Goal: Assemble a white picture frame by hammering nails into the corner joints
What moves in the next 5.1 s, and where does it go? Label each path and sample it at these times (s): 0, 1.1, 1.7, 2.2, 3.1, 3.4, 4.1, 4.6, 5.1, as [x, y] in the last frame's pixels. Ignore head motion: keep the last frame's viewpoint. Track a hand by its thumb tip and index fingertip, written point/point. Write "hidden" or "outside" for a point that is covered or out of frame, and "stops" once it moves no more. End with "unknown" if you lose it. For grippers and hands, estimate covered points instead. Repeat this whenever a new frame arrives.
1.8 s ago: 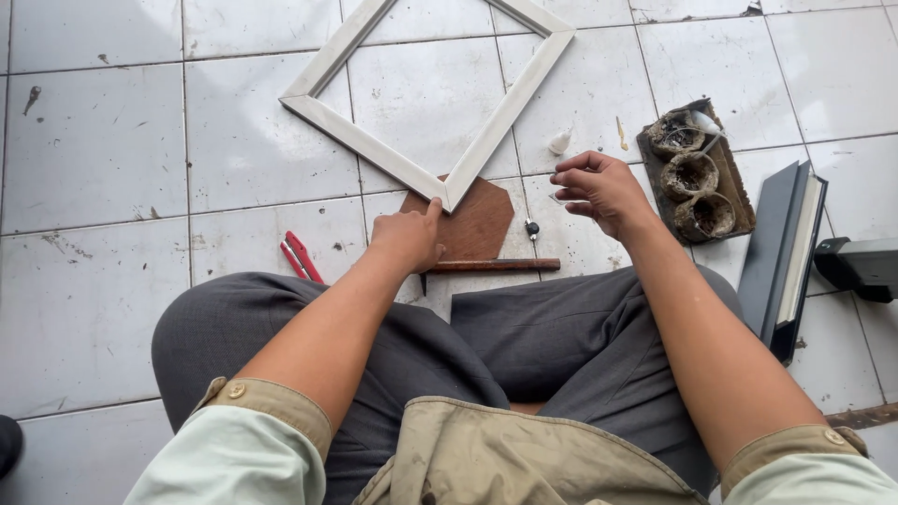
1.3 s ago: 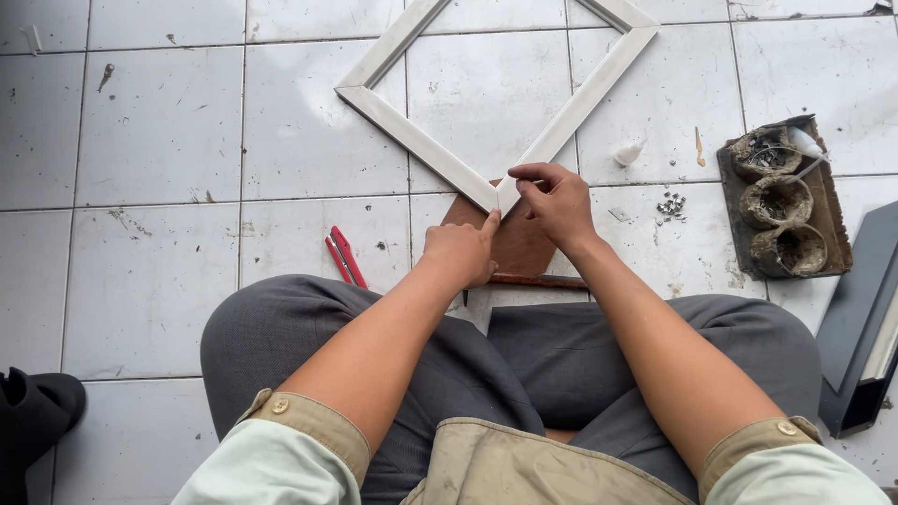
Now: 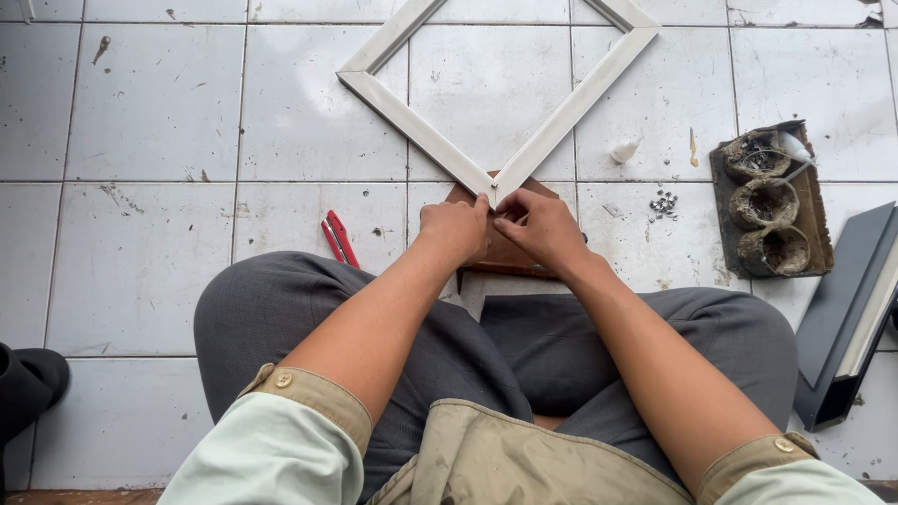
small wooden-handled hammer: [522, 271] [541, 204] [527, 197] [524, 212] [527, 208] [527, 213] [557, 254] [535, 266] [535, 266]
left hand: [482, 235]/[483, 197] [474, 242]/[496, 206] [475, 244]/[496, 206] [468, 253]/[496, 211] [468, 256]/[496, 210] [467, 252]/[494, 210] [466, 212]/[468, 203] [507, 203]/[479, 207] [481, 222]/[469, 221]
right hand: [498, 223]/[498, 212] [531, 207]/[540, 186] [521, 198]/[514, 160] [518, 210]/[510, 179] [521, 209]/[515, 173] [512, 212]/[510, 181] [522, 256]/[526, 249] [569, 223]/[562, 206] [661, 221]/[657, 214]

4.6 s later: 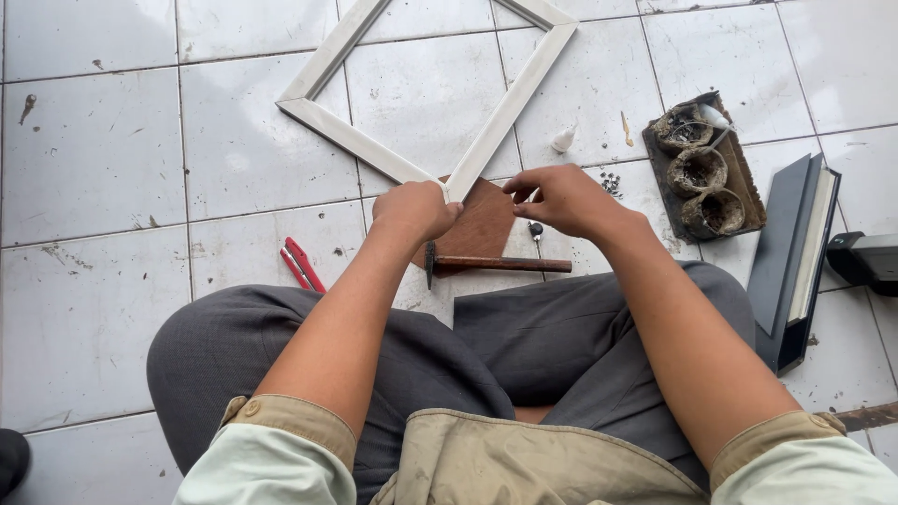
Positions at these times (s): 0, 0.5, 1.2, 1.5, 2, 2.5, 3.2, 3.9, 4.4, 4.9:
small metal nail: hidden hidden [525, 156] [461, 172] [445, 192] stops
left hand: [456, 204]/[431, 212] [437, 226]/[425, 227] [431, 235]/[426, 231] [436, 235]/[430, 221] [440, 255]/[449, 219] stops
right hand: [517, 214]/[508, 199] [607, 201]/[603, 195] [534, 164]/[525, 154] [468, 177]/[463, 172] [447, 192]/[449, 187] [451, 195]/[451, 191] [452, 191]/[450, 179] [445, 195]/[443, 191] [450, 194]/[452, 191] [450, 195]/[452, 191]

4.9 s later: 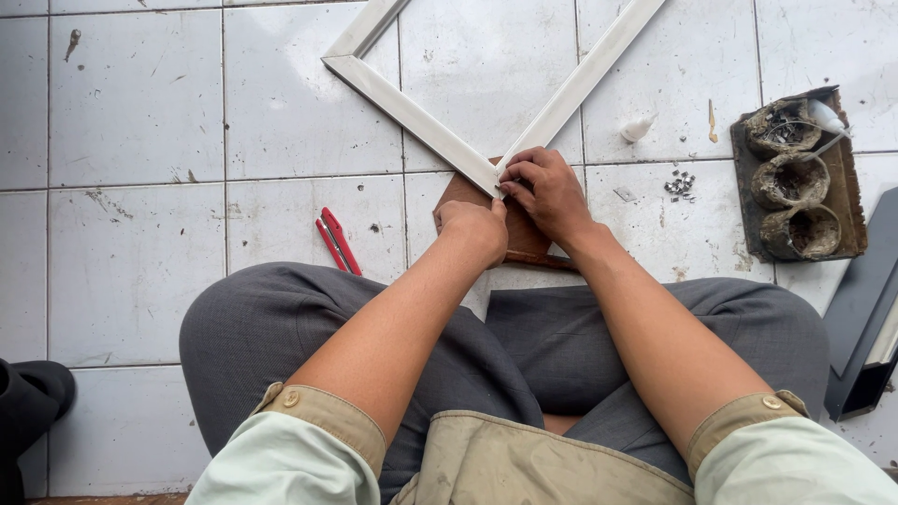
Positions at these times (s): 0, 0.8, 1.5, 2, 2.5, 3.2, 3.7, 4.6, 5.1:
small wooden-handled hammer: [546, 261] [536, 262] [547, 205] [532, 207] [539, 204] [533, 212] [533, 214] [561, 256] [556, 262]
left hand: [482, 243]/[499, 206] [469, 241]/[469, 230] [483, 242]/[498, 205] [502, 214]/[483, 221] [505, 215]/[488, 220] [488, 227]/[500, 208] [493, 232]/[497, 211] [517, 203]/[517, 163] [503, 185]/[518, 141]
right hand: [504, 185]/[507, 180] [508, 270]/[507, 256] [536, 210]/[545, 192] [522, 204]/[511, 172] [529, 198]/[524, 164] [517, 210]/[511, 182] [518, 210]/[514, 186] [506, 250]/[512, 247] [531, 192]/[529, 192]

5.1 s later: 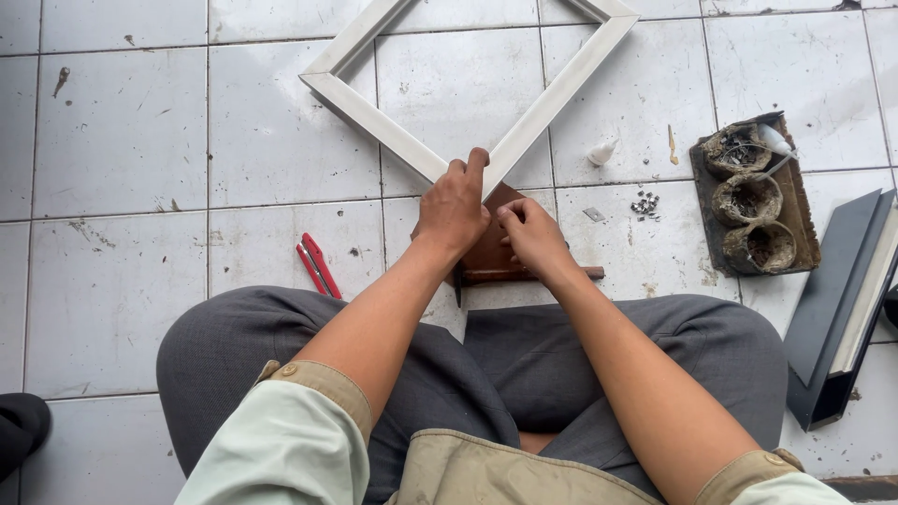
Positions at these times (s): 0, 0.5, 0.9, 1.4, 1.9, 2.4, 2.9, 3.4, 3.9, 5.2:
white picture frame: [469, 46] [479, 32] outside [563, 1] [534, 25] [445, 5] [437, 48] [435, 53] [439, 53] [435, 67]
left hand: [471, 206]/[483, 164] [434, 130]/[417, 171] [405, 108]/[445, 132] [362, 105]/[445, 97] [482, 131]/[492, 122] [335, 104]/[387, 100] [372, 104]/[398, 115] [440, 165]/[436, 180] [449, 165]/[440, 179] [472, 192]/[463, 189]
right hand: [500, 211]/[499, 212] [509, 153]/[497, 150] [565, 132]/[546, 132] [654, 113]/[649, 128] [534, 148]/[544, 166] [610, 136]/[561, 138] [543, 162]/[550, 175] [524, 150]/[547, 146] [495, 185]/[486, 197] [650, 152]/[646, 188]

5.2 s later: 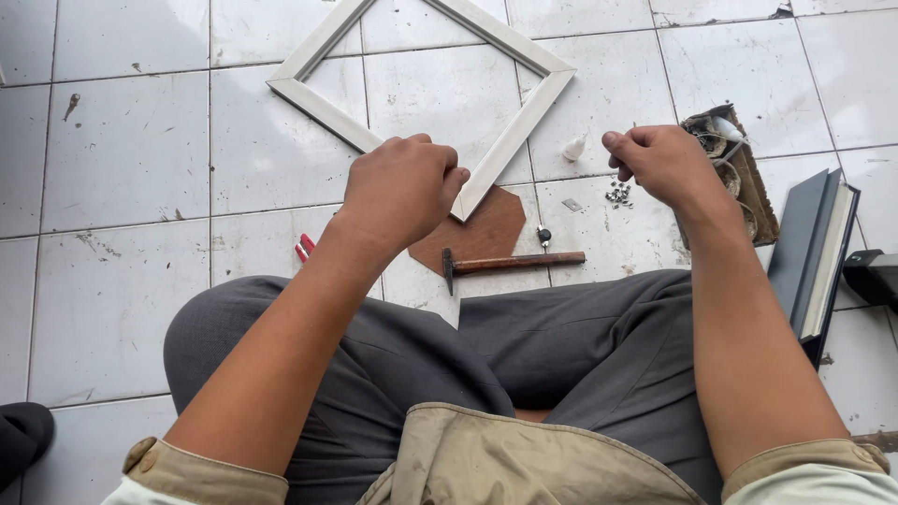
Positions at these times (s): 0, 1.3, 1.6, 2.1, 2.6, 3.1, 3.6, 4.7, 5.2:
small wooden-handled hammer: [512, 262] [512, 262] [512, 262] [512, 262] [512, 262] [512, 262] [512, 262] [516, 184] [494, 216]
small metal nail: hidden hidden [555, 173] [461, 188] [457, 189] [458, 194] [456, 195] [455, 205] [455, 205]
left hand: [455, 169]/[447, 171] [461, 264]/[456, 234] [460, 262]/[454, 221] [461, 255]/[455, 214] [460, 257]/[457, 217] [460, 257]/[456, 219] [459, 257]/[456, 218] [457, 261]/[453, 216] [454, 260]/[460, 220]
right hand: [611, 134]/[611, 167] [608, 216]/[607, 214] [554, 182]/[560, 173] [472, 194]/[463, 184] [463, 190]/[447, 179] [464, 195]/[453, 164] [463, 196]/[456, 164] [500, 195]/[501, 154] [483, 218]/[473, 185]

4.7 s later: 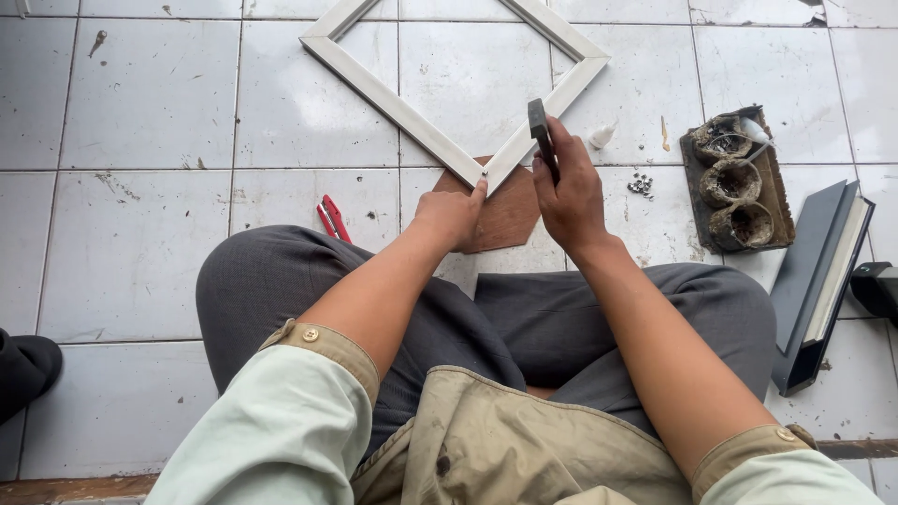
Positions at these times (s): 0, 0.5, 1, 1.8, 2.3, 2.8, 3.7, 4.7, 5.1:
small wooden-handled hammer: [549, 156] [520, 188] [521, 196] [516, 173] [517, 191] [518, 191] [555, 226] [532, 237] [532, 237]
left hand: [480, 228]/[480, 184] [476, 229]/[485, 191] [475, 232]/[484, 193] [476, 236]/[486, 195] [475, 237]/[484, 195] [471, 236]/[482, 195] [462, 202]/[462, 190] [493, 200]/[464, 200] [493, 200]/[463, 197]
right hand: [539, 159]/[546, 116] [514, 185]/[507, 151] [508, 183]/[498, 154] [511, 172]/[504, 136] [507, 189]/[498, 160] [508, 190]/[499, 160] [522, 231]/[521, 222] [668, 194]/[664, 186] [666, 197]/[663, 196]

